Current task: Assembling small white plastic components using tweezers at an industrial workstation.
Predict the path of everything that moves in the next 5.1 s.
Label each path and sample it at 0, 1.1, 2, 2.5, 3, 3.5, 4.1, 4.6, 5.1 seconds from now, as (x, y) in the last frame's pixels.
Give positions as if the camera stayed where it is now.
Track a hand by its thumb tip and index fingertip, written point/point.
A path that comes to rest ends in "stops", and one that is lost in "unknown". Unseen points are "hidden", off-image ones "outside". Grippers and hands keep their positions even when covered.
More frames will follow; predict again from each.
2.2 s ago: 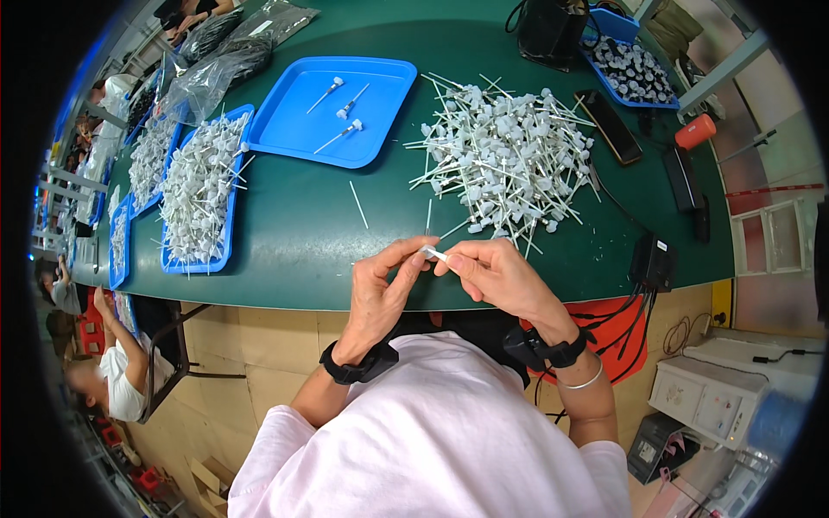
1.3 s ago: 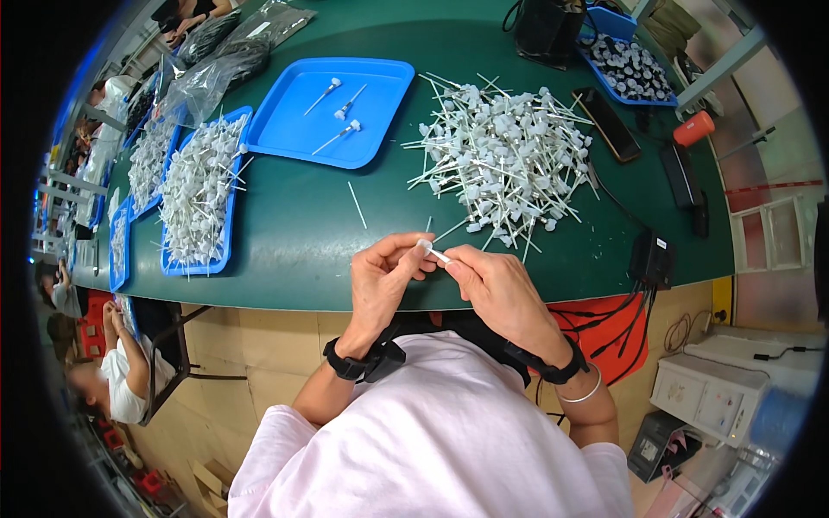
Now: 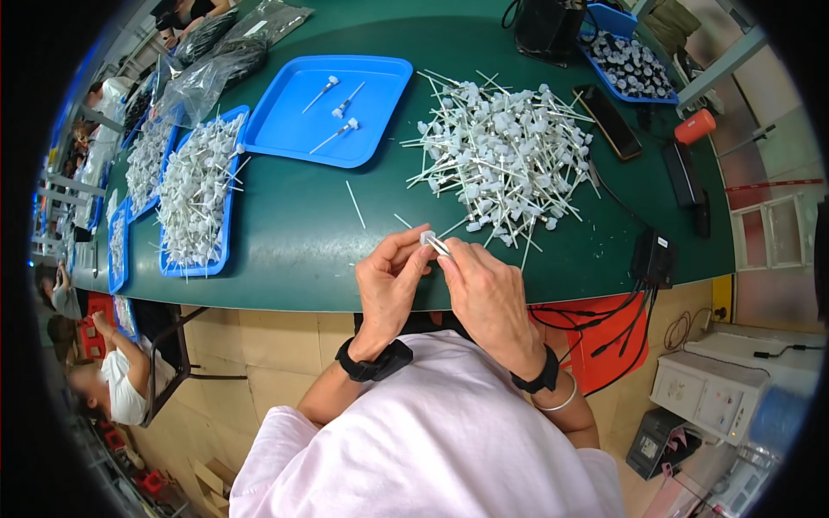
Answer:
right hand: (441, 261)/(450, 246) (446, 262)/(451, 248) (449, 262)/(453, 251) (448, 264)/(453, 251) (448, 264)/(451, 250) (449, 265)/(448, 250) (448, 259)/(434, 262) (451, 255)/(435, 269) (450, 253)/(429, 267)

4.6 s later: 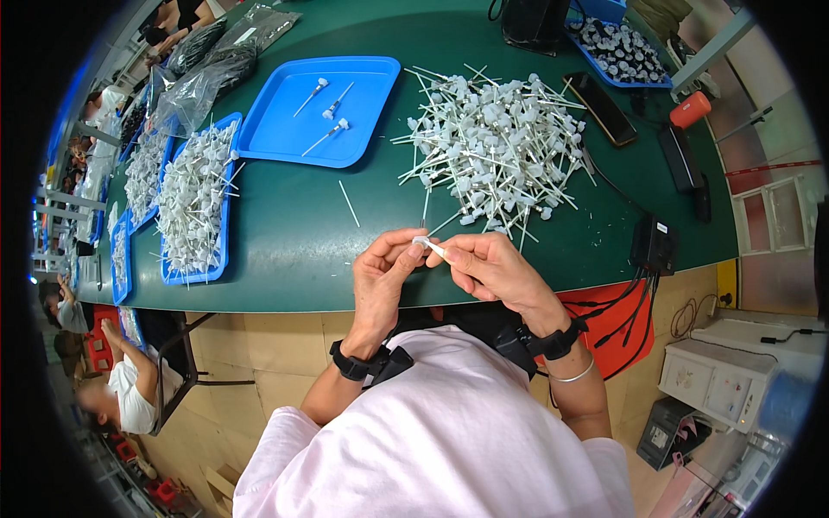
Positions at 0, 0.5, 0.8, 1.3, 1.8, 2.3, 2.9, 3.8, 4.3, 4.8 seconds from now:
white plastic component with stem: (420, 240) (418, 237) (416, 235) (415, 239) (418, 237) (411, 234) (411, 232) (411, 234) (407, 232) (305, 89)
left hand: (419, 247)/(422, 232) (416, 245)/(419, 229) (413, 242)/(418, 227) (414, 245)/(417, 230) (416, 242)/(419, 229) (412, 238)/(412, 230) (412, 235)/(414, 225) (408, 235)/(418, 224) (403, 232)/(409, 222) (370, 123)/(370, 116)
right hand: (445, 249)/(430, 264) (444, 247)/(424, 263) (439, 250)/(419, 257) (441, 250)/(419, 266) (451, 255)/(429, 265) (454, 261)/(437, 270) stops

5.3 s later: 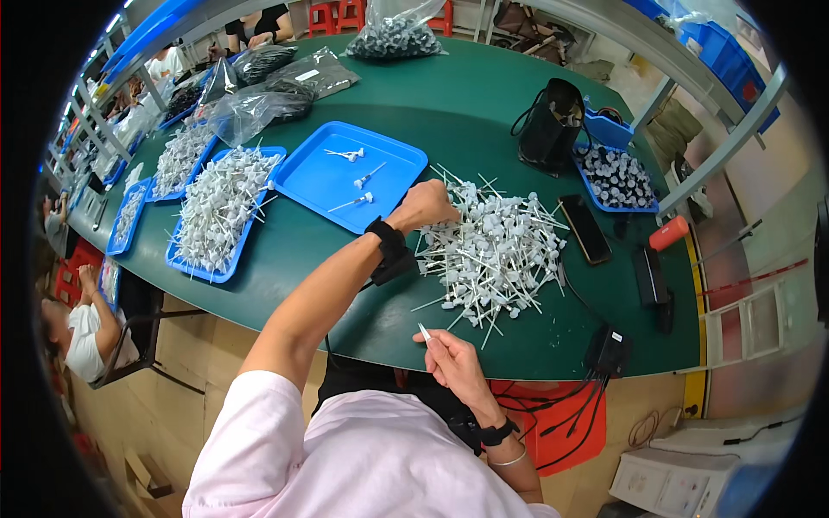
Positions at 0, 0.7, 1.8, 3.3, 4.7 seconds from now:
metal tweezers: (426, 335) (429, 316) (425, 317) (425, 325) (426, 327)
white plastic component with stem: hidden (422, 297) (415, 311) stops
left hand: (451, 212)/(440, 212) (410, 313)/(410, 305) (414, 319)/(416, 306) (415, 325)/(418, 311) (409, 317)/(412, 309)
right hand: (430, 341)/(415, 340) (433, 328)/(437, 307) (429, 330)/(434, 316) (429, 328)/(423, 331) (424, 334)/(430, 325)

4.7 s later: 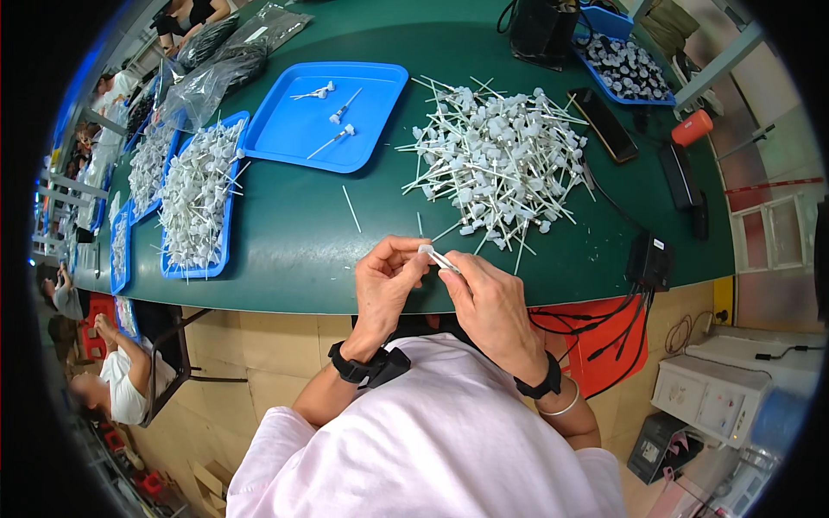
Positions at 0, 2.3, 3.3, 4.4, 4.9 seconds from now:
right hand: (445, 273)/(450, 260) (449, 260)/(436, 279) (458, 270)/(450, 274) (456, 269)/(463, 256) (460, 268)/(463, 254)

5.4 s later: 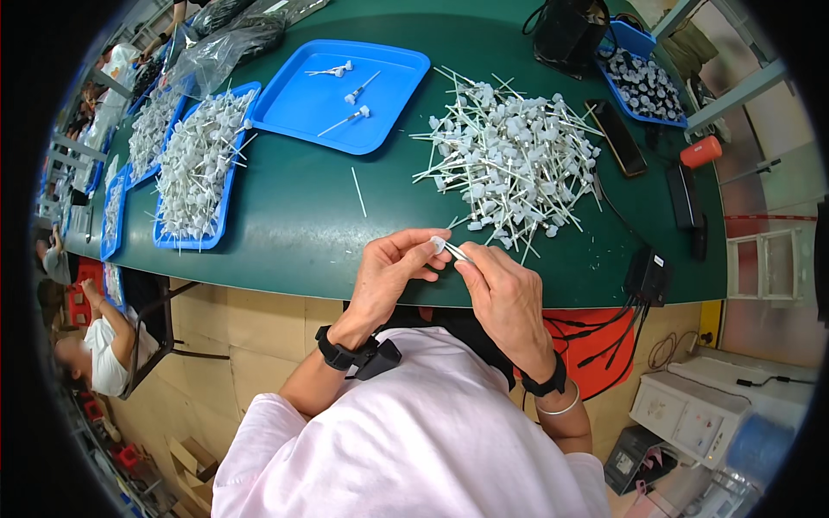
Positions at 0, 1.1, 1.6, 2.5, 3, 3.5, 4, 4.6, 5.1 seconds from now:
metal tweezers: (457, 253) (519, 270) (518, 265) (507, 262) (447, 265) stops
white plastic component with stem: (438, 243) (357, 71) stops
white plastic component with stem: hidden hidden (462, 240) (454, 228) (424, 252) (430, 254) stops
left hand: (432, 244)/(445, 235) (467, 233)/(470, 225) (452, 244)/(456, 233) (443, 235)/(450, 227) (429, 263)/(434, 244) (431, 268)/(434, 248) stops
right hand: (463, 265)/(467, 251) (519, 277)/(521, 264) (513, 273)/(518, 257) (501, 269)/(507, 251) (452, 279)/(455, 258) (449, 275)/(452, 259) unknown

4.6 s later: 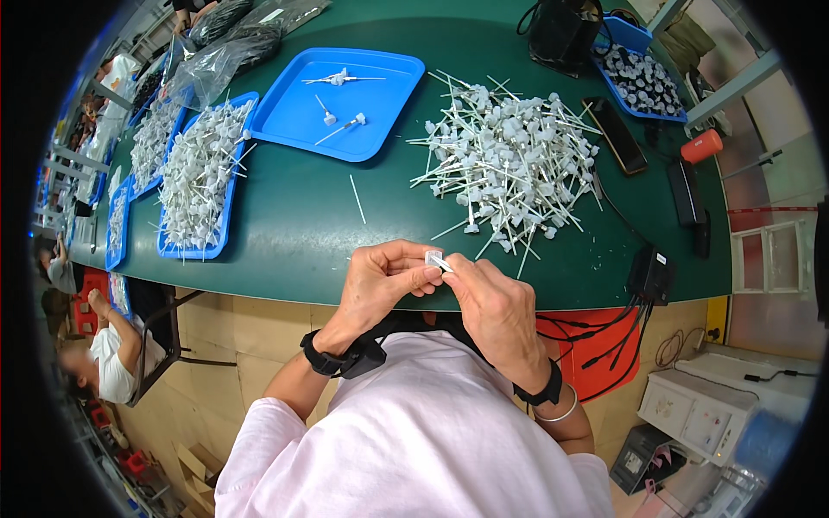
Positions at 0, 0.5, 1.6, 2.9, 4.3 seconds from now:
left hand: (435, 271)/(438, 253) (435, 271)/(438, 251) (424, 255)/(436, 241) (429, 255)/(427, 233) (432, 252)/(435, 237)
right hand: (449, 278)/(454, 265) (453, 273)/(453, 265) (447, 276)/(451, 265) (448, 268)/(454, 258) (453, 260)/(440, 273)

